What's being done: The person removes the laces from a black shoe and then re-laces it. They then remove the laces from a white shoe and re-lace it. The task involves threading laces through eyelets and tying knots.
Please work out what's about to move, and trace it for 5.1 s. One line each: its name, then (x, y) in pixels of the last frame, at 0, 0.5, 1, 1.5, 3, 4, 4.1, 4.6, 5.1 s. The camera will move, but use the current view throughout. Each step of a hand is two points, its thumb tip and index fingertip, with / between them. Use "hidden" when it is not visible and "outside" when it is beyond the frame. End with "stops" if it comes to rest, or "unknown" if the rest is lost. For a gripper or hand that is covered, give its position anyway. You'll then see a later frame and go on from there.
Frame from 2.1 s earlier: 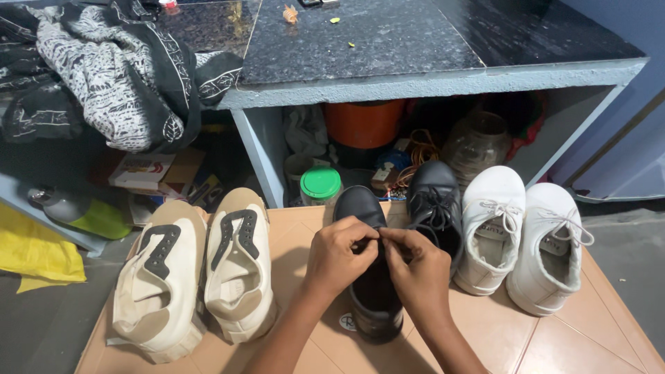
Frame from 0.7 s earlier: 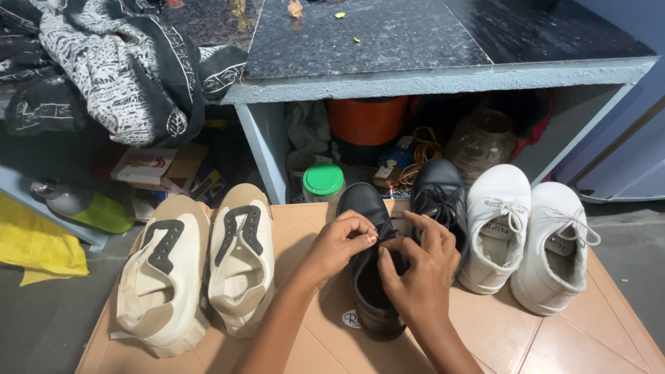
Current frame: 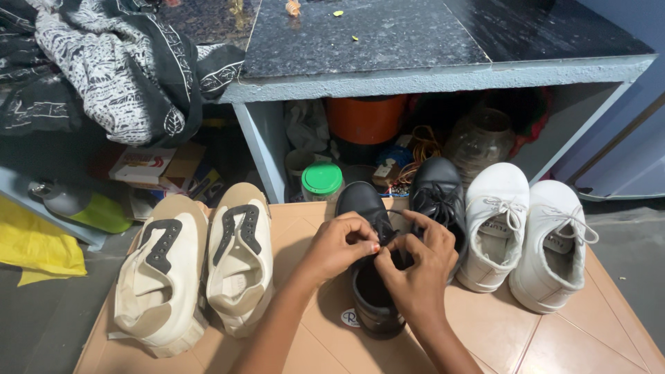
right hand: (382, 254)/(390, 253) (376, 252)/(388, 247) (375, 252)/(389, 246) (383, 260)/(392, 252) (386, 261)/(394, 253) (423, 235)/(422, 234) (439, 231)/(434, 225) (388, 249)/(395, 242) (402, 239)/(408, 238)

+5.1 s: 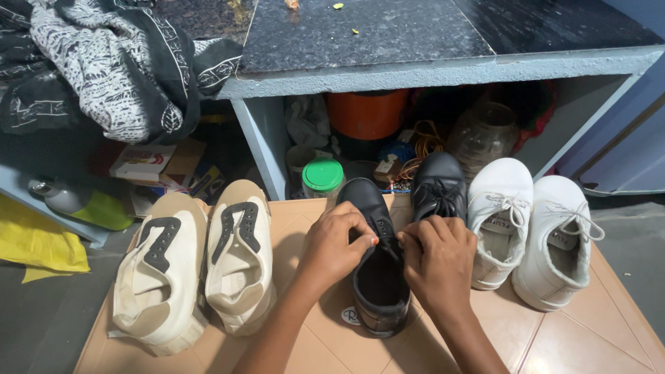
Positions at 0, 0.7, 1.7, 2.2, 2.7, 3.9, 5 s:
black lace-up shoe: (375, 259) (377, 261) (374, 260) (371, 256) (367, 255) (368, 262) (364, 247)
cream sneaker with black trim: (240, 258) (240, 258) (240, 258) (240, 258) (240, 258) (240, 258) (227, 262)
left hand: (374, 239)/(367, 239) (366, 240)/(357, 245) (373, 252)/(359, 244) (359, 237)/(351, 249) (360, 236)/(348, 214) (369, 251)/(363, 246) (255, 236)/(262, 199)
right hand: (403, 236)/(409, 235) (410, 240)/(412, 237) (390, 245)/(387, 236) (403, 239)/(403, 239) (399, 246)/(396, 231) (387, 255)/(388, 242) (409, 244)/(397, 223)

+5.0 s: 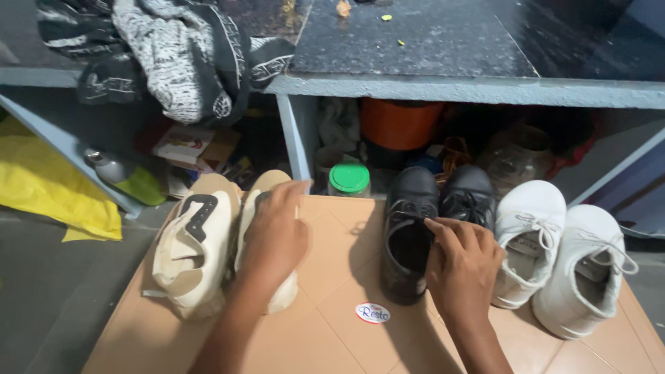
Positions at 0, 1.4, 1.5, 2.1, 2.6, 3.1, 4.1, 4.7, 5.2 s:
black lace-up shoe: (408, 235) (359, 236) stops
cream sneaker with black trim: (266, 239) (304, 251) stops
cream sneaker with black trim: (196, 244) (165, 243) (162, 243) (163, 242) (177, 262) stops
white shoelace: hidden (243, 219) (247, 218) (224, 200) (322, 175) (329, 156) (366, 169) (387, 244) (416, 266)
left hand: (293, 219)/(303, 185) (183, 268)/(160, 274) (175, 266)/(153, 273) (183, 264)/(161, 268) (262, 205)/(272, 209) (316, 123)/(325, 99) (344, 132)/(360, 129) (308, 197)/(309, 188) (305, 242)/(308, 231)
right hand: (439, 246)/(430, 223) (232, 272)/(228, 241) (236, 260)/(236, 227) (239, 169)/(232, 169) (370, 150)/(359, 141) (331, 165)/(322, 164) (357, 178)/(349, 169) (406, 169)/(396, 164) (338, 201)/(341, 197)

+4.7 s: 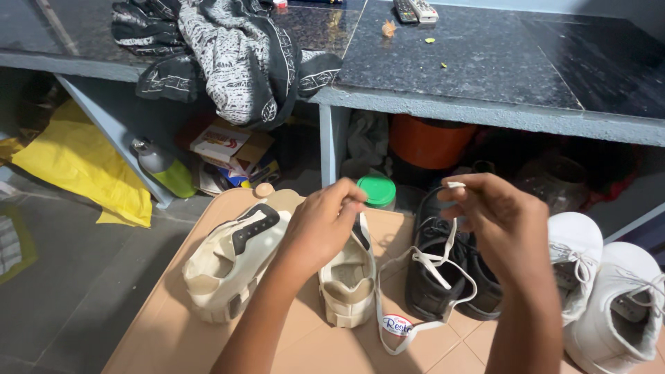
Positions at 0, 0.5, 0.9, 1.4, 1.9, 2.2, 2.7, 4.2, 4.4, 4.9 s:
white shoelace: (431, 260) (453, 286) (439, 272) (435, 268) (435, 267) (434, 266) (436, 256) (432, 270) (398, 242) (419, 260)
left hand: (356, 208)/(357, 200) (343, 251)/(346, 241) (343, 232)/(344, 232) (347, 233)/(346, 228) (348, 233)/(344, 226) (348, 232)/(346, 228) (340, 237)/(333, 226) (349, 192)/(344, 190) (341, 189)/(335, 180) (332, 256)/(318, 221)
right hand: (456, 190)/(446, 184) (378, 215)/(381, 211) (368, 221)/(366, 217) (367, 225)/(360, 217) (366, 222)/(358, 219) (364, 222)/(360, 214) (345, 253)/(347, 222) (354, 204)/(352, 188) (413, 173)/(410, 168) (339, 211)/(340, 208)

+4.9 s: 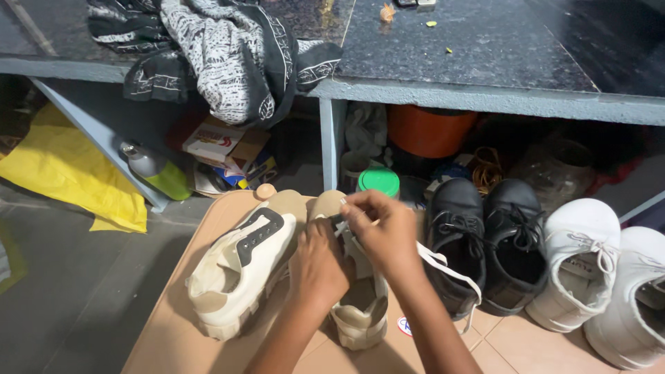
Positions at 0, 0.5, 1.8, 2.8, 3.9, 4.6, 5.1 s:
cream sneaker with black trim: (354, 272) (344, 275) (339, 278) (349, 285) stops
white shoelace: (434, 260) (398, 238) (437, 260) (368, 223) (402, 245) (410, 255) (382, 225)
left hand: (340, 257)/(324, 221) (320, 247)/(321, 225) (320, 249)/(325, 228) (309, 180)/(305, 172) (372, 195)/(372, 185) (362, 188)/(366, 169) (372, 188)/(374, 171)
right hand: (346, 211)/(347, 207) (413, 184)/(408, 184) (344, 239)/(351, 222) (376, 215)/(375, 197) (415, 182)/(410, 182) (492, 170)/(485, 156) (406, 190)/(407, 201)

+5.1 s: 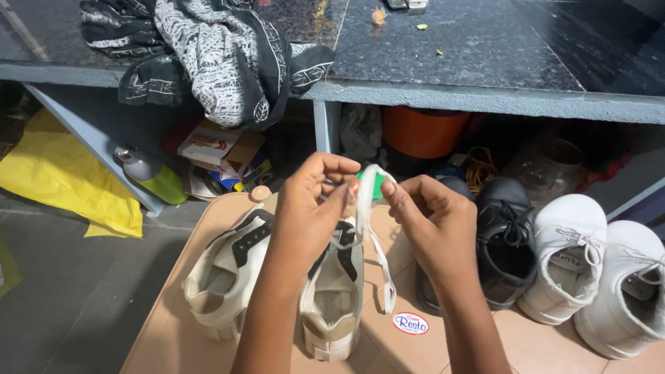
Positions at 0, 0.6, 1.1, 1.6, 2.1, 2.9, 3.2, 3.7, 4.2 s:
white shoelace: (368, 223) (368, 222) (354, 225) (369, 241) (369, 241) (376, 211) (374, 212) (371, 244) (377, 215)
left hand: (356, 187)/(358, 170) (358, 191)/(358, 179) (337, 168)/(334, 156) (368, 179)/(365, 176) (372, 182)/(367, 178) (375, 201)/(378, 197) (359, 186)/(364, 189) (371, 199)/(369, 200) (359, 235)/(359, 230)
right hand: (391, 188)/(393, 200) (372, 206)/(377, 205) (355, 226)/(361, 212) (374, 200)/(374, 175) (375, 199)/(380, 183) (420, 189)/(422, 175) (406, 191)/(408, 163) (379, 206)/(376, 183) (419, 184)/(418, 181)

